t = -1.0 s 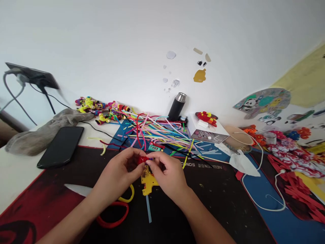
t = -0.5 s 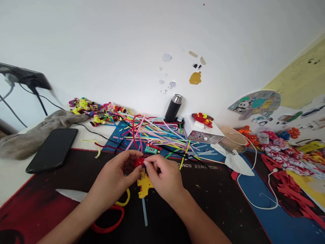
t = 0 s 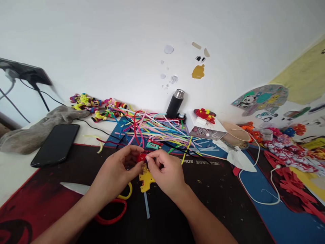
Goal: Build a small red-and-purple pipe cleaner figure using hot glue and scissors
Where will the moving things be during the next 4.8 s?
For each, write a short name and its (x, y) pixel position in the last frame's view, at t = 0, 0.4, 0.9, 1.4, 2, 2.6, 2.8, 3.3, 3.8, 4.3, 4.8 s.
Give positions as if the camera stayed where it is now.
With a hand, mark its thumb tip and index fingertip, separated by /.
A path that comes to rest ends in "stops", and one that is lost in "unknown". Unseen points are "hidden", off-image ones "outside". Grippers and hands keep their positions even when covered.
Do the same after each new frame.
red-and-purple pipe cleaner figure: (143, 157) (144, 159) (144, 159) (144, 160) (144, 159) (131, 143) (130, 143) (131, 144) (128, 142) (131, 144) (137, 148)
yellow hot glue gun: (146, 178) (146, 178) (146, 178) (146, 178) (146, 178) (146, 178) (143, 178) (145, 175) (158, 162) (166, 144) (163, 153)
left hand: (144, 161)/(143, 153) (145, 162)/(145, 154) (145, 162)/(147, 156) (145, 163)/(147, 158) (145, 162)/(145, 157) (132, 146)/(128, 140) (131, 146)/(128, 140) (132, 148)/(129, 140) (129, 145)/(128, 138) (132, 146)/(131, 141) (139, 150)/(136, 145)
right hand: (150, 157)/(147, 160) (151, 157)/(148, 161) (151, 157)/(148, 160) (151, 157)/(148, 160) (152, 155)/(148, 159) (145, 165)/(144, 163) (146, 180)/(145, 168) (156, 182)/(149, 170) (154, 176)/(156, 171) (163, 148)/(154, 154) (159, 159)/(157, 172)

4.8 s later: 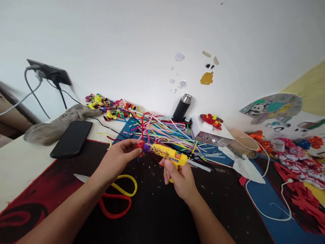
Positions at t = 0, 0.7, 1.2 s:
right hand: (166, 159)/(163, 172) (162, 160)/(162, 176) (162, 160)/(165, 180)

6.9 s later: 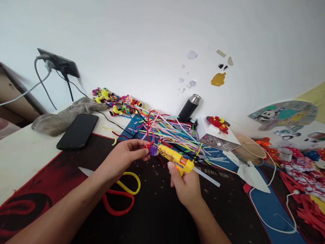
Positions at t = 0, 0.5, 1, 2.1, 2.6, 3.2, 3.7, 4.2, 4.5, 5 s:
right hand: (168, 162)/(163, 170) (167, 162)/(163, 173) (166, 163)/(163, 173) (167, 163)/(164, 174) (166, 163)/(163, 174) (165, 163)/(165, 177) (165, 163)/(167, 179) (165, 163)/(167, 179) (165, 163)/(162, 166) (165, 163)/(162, 168)

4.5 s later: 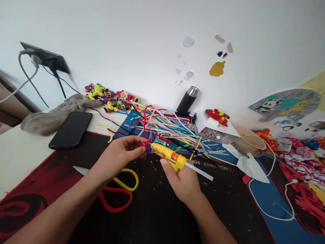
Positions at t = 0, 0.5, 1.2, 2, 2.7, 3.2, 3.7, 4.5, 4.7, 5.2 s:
right hand: (162, 159)/(160, 162) (162, 159)/(160, 163) (165, 158)/(169, 175) (163, 160)/(167, 175) (165, 158)/(167, 172) (165, 159)/(168, 175) (165, 158)/(170, 177) (163, 159)/(165, 172) stops

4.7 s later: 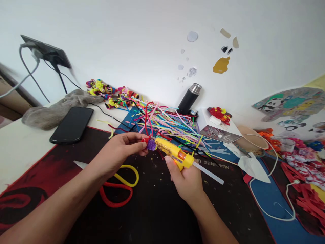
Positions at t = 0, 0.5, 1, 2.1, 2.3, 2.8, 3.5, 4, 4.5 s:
red-and-purple pipe cleaner figure: (150, 144) (149, 144) (150, 143) (148, 142) (148, 142) (148, 142) (147, 141) (146, 141) (135, 126)
left hand: (153, 146)/(149, 142) (152, 146)/(150, 142) (152, 146)/(149, 141) (153, 145)/(149, 139) (152, 145)/(150, 139) (151, 144)/(149, 138) (151, 144)/(149, 139) (150, 144)/(147, 137) (137, 127)/(132, 122)
right hand: (165, 156)/(166, 169) (164, 156)/(165, 169) (165, 155)/(165, 167) (164, 157)/(163, 164) (164, 157)/(161, 160) (164, 157)/(160, 159) (164, 156)/(160, 158) (164, 155)/(162, 163) (164, 154)/(164, 161)

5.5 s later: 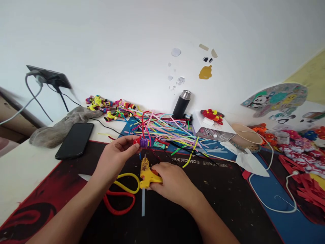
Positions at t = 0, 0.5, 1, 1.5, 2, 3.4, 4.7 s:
red-and-purple pipe cleaner figure: (142, 142) (153, 154) (156, 160) stops
left hand: (142, 142)/(140, 139) (154, 155)/(150, 150) (158, 159)/(156, 155) (160, 163)/(157, 156) (159, 159)/(156, 156) (160, 163)/(157, 157) (163, 167)/(157, 159)
right hand: (149, 186)/(152, 176) (158, 161)/(159, 156) (154, 166)/(157, 152) (153, 167)/(154, 155) (153, 167)/(153, 158) (158, 162)/(155, 158) (158, 163)/(156, 159)

